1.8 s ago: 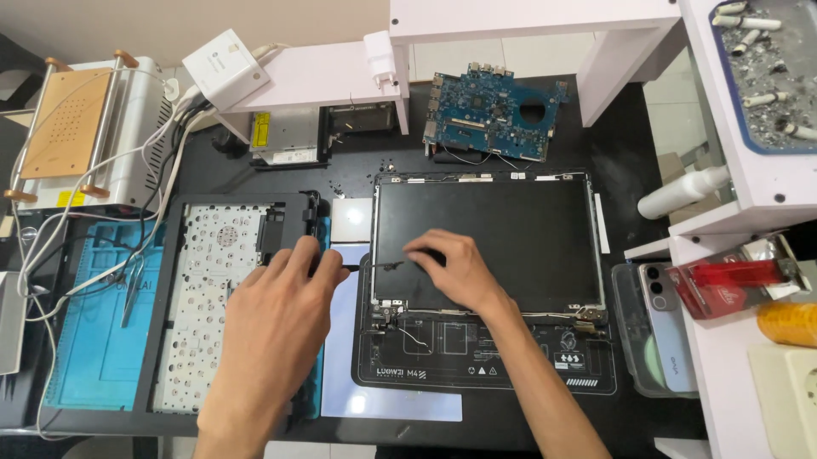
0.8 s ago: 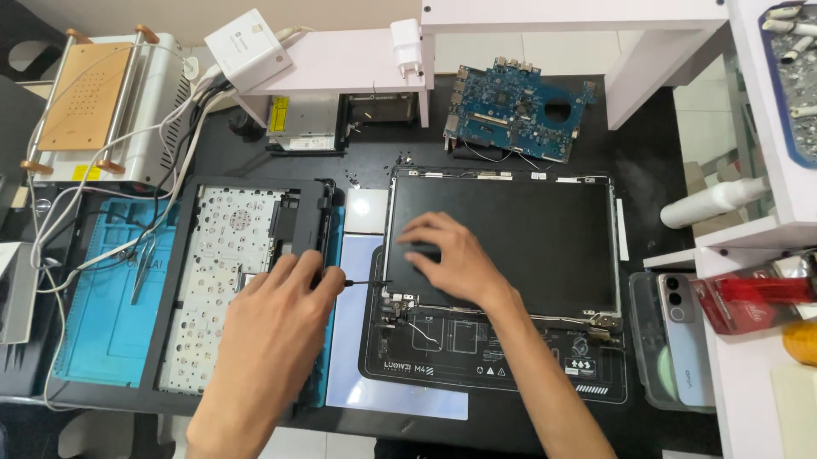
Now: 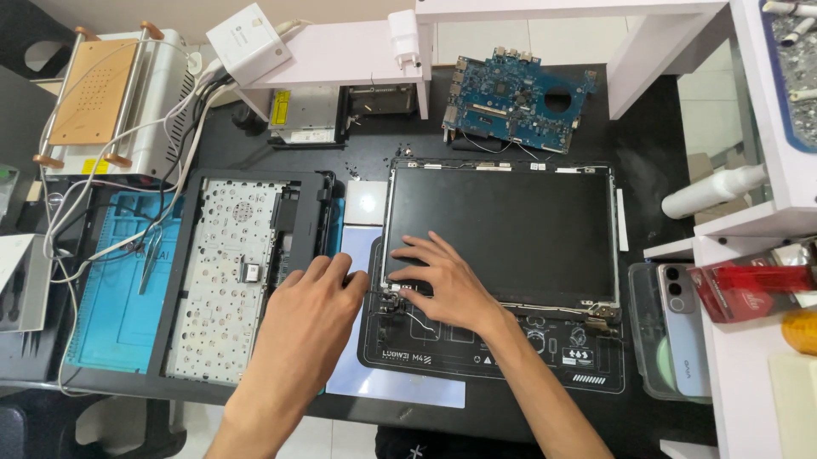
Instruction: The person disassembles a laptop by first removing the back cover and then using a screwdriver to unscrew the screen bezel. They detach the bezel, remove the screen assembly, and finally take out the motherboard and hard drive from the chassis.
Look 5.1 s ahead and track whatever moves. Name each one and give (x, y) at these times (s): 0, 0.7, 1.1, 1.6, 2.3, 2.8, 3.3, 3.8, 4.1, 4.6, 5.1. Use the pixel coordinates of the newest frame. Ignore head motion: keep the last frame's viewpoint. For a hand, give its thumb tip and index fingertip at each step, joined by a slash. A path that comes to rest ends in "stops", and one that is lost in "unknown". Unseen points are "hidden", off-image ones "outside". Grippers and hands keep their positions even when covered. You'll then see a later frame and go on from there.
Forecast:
black precision screwdriver: (368, 287) hidden hidden hidden hidden (375, 284) (347, 271) (335, 282) (350, 289) (360, 291) hidden
left hand: (337, 308)/(348, 292) (350, 314)/(371, 283) (359, 305)/(360, 290) (349, 317)/(364, 286) (346, 313)/(362, 285) (340, 307)/(351, 285) (313, 297)/(322, 277) (303, 308)/(314, 286) (319, 310)/(328, 295) (326, 315)/(342, 293) (336, 309)/(347, 296)
right hand: (403, 295)/(392, 282) (404, 294)/(394, 280) (402, 296)/(393, 280) (403, 296)/(393, 282) (403, 296)/(393, 282) (406, 299)/(399, 291) (412, 214)/(411, 210) (404, 151)/(397, 145) (401, 245)/(395, 233) (400, 297)/(388, 273) (399, 296)/(389, 271)

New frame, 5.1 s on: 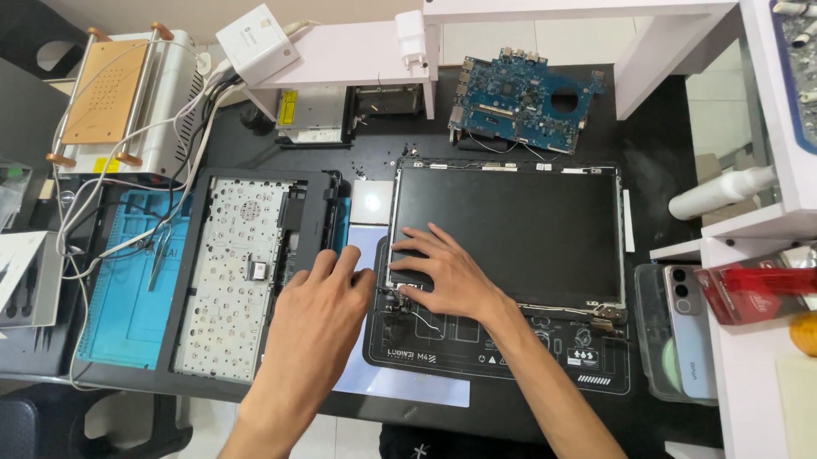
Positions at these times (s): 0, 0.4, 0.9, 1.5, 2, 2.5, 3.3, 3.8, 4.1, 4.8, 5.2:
left hand: (340, 308)/(352, 294) (347, 303)/(358, 287) (351, 287)/(360, 274) (358, 285)/(365, 275) (351, 298)/(365, 281) (352, 300)/(367, 282) (350, 291)/(348, 279) (352, 291)/(352, 280) (354, 288)/(352, 273) (343, 296)/(358, 270) (346, 291)/(354, 272)
right hand: (403, 295)/(393, 270) (405, 294)/(394, 271) (404, 294)/(393, 270) (404, 294)/(394, 270) (405, 293)/(395, 270) (404, 294)/(395, 270) (415, 302)/(404, 289) (416, 302)/(410, 294) stops

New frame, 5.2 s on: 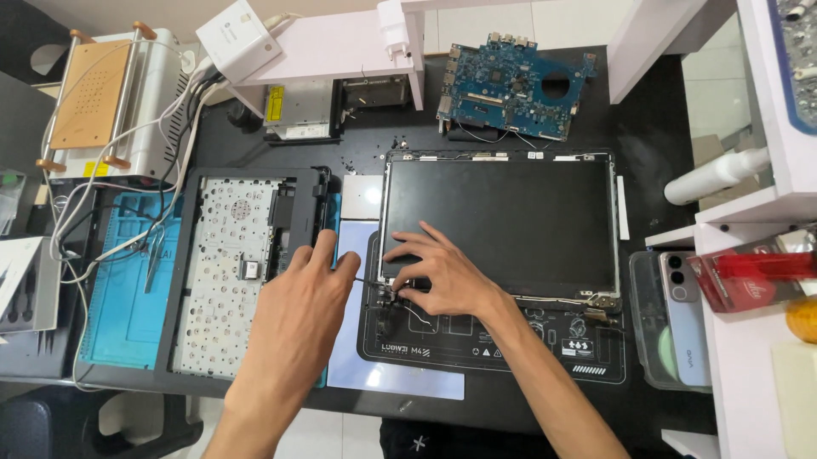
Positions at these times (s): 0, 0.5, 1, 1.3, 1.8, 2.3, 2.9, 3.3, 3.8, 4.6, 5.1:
black precision screwdriver: (359, 279) (356, 269) (349, 250) (354, 274) (349, 290) (347, 293) (343, 282) (351, 281) (362, 282) (354, 283) (354, 283)
tiny screw: hidden hidden (401, 243) (420, 233) (410, 182) (375, 140) hidden hidden hidden hidden hidden
left hand: (332, 289)/(339, 270) (350, 271)/(332, 267) (339, 251)/(323, 257) (337, 278)/(332, 283) (344, 308)/(343, 304) (340, 309)/(342, 304) (340, 303)/(338, 297) (351, 295)/(343, 298) (359, 303)/(350, 302) (378, 296)/(375, 299) (396, 281)/(377, 275)
right hand: (405, 297)/(403, 295) (401, 292)/(402, 280) (413, 250)/(410, 238) (428, 231)/(419, 228) (411, 184)/(412, 181) (381, 140)/(378, 137) (412, 313)/(403, 286) (405, 310)/(410, 289) (504, 285)/(510, 270) (605, 322)/(614, 317) (612, 299)/(642, 269)

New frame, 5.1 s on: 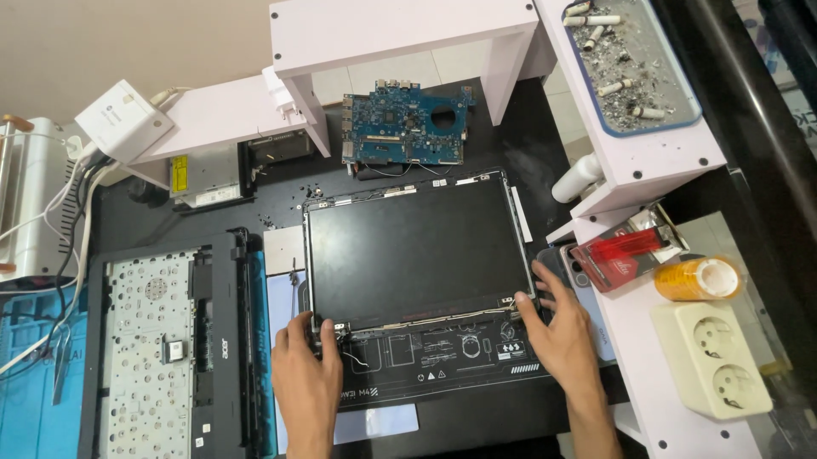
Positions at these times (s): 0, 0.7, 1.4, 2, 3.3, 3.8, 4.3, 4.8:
laptop screen assembly: (416, 255) (423, 264) (326, 307) (169, 379) (162, 380) (141, 380) (148, 355) (148, 355)
left hand: (325, 324)/(306, 321) (316, 322)/(292, 314) outside/(233, 447) outside outside unknown
right hand: (520, 295)/(538, 263) (529, 298)/(522, 278) (444, 272)/(434, 250) (209, 254)/(201, 241) (185, 263)/(181, 237) (179, 256)/(181, 229) (397, 175)/(395, 163) (451, 152)/(472, 119)

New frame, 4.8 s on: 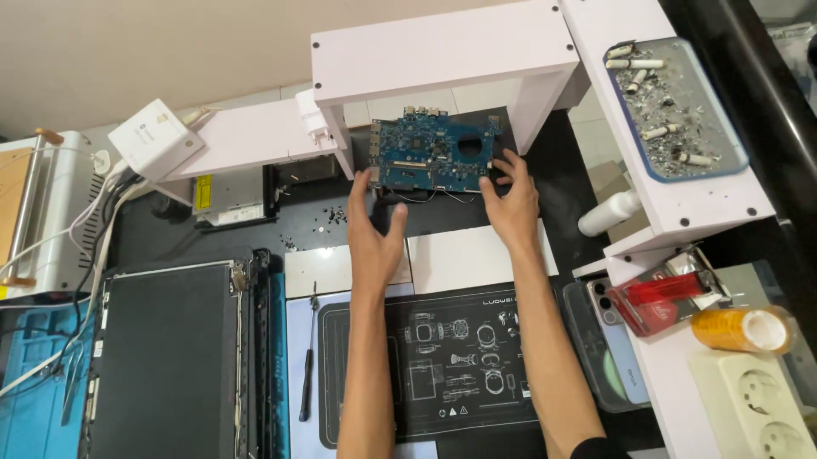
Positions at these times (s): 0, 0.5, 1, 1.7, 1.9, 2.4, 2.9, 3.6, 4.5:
blue motherboard: (431, 153) (428, 164) (431, 167) (396, 217) (314, 286) (171, 403) (173, 371) stops
bundle of fan, copper heatsink and metal parts: hidden hidden hidden (405, 162) (405, 162) (405, 162) (405, 162) (421, 148) (418, 147)
left hand: (401, 206)/(367, 175) (377, 189)/(360, 170) (368, 186)/(361, 173) (318, 252)/(318, 254) (243, 355)/(248, 349) outside outside (424, 153)/(391, 125) (419, 151)/(383, 138)
right hand: (484, 181)/(507, 149) (483, 178)/(502, 145) (496, 182)/(504, 140) (465, 200)/(462, 170) (383, 248)/(368, 215) (200, 325)/(160, 324) (273, 289)/(256, 276) (445, 190)/(461, 149) (452, 186)/(466, 148)

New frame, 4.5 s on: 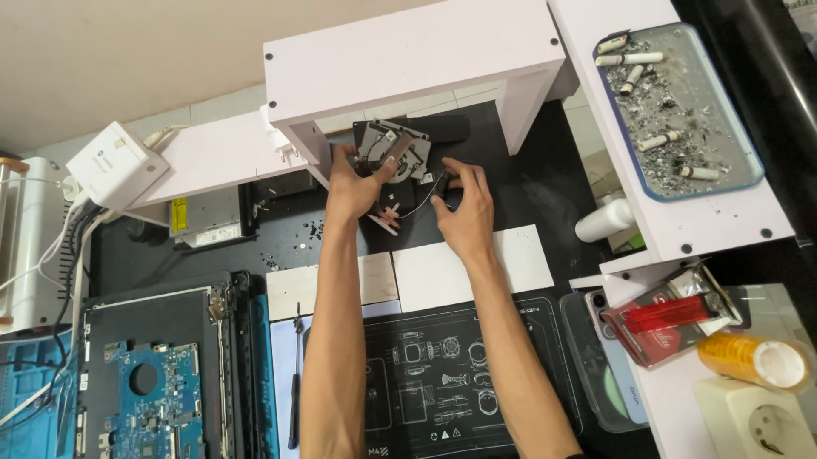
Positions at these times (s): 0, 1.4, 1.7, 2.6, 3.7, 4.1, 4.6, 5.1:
laptop screen assembly: (153, 385) (153, 385) (153, 385) (153, 385) (153, 385) (153, 385) (171, 434) (176, 420)
bundle of fan, copper heatsink and metal parts: (396, 159) (167, 444) (150, 458) (153, 448) stops
small wireless card: hidden (394, 228) (394, 228) (420, 206) (127, 379) hidden hidden hidden
left hand: (396, 165)/(359, 152) outside outside outside outside outside outside outside
right hand: (433, 202)/(445, 162) (191, 414)/(150, 395) (175, 430)/(128, 420) (431, 198)/(431, 189) (148, 353)/(144, 323) (176, 332)/(198, 278) (177, 334)/(204, 282) (183, 327)/(198, 284)

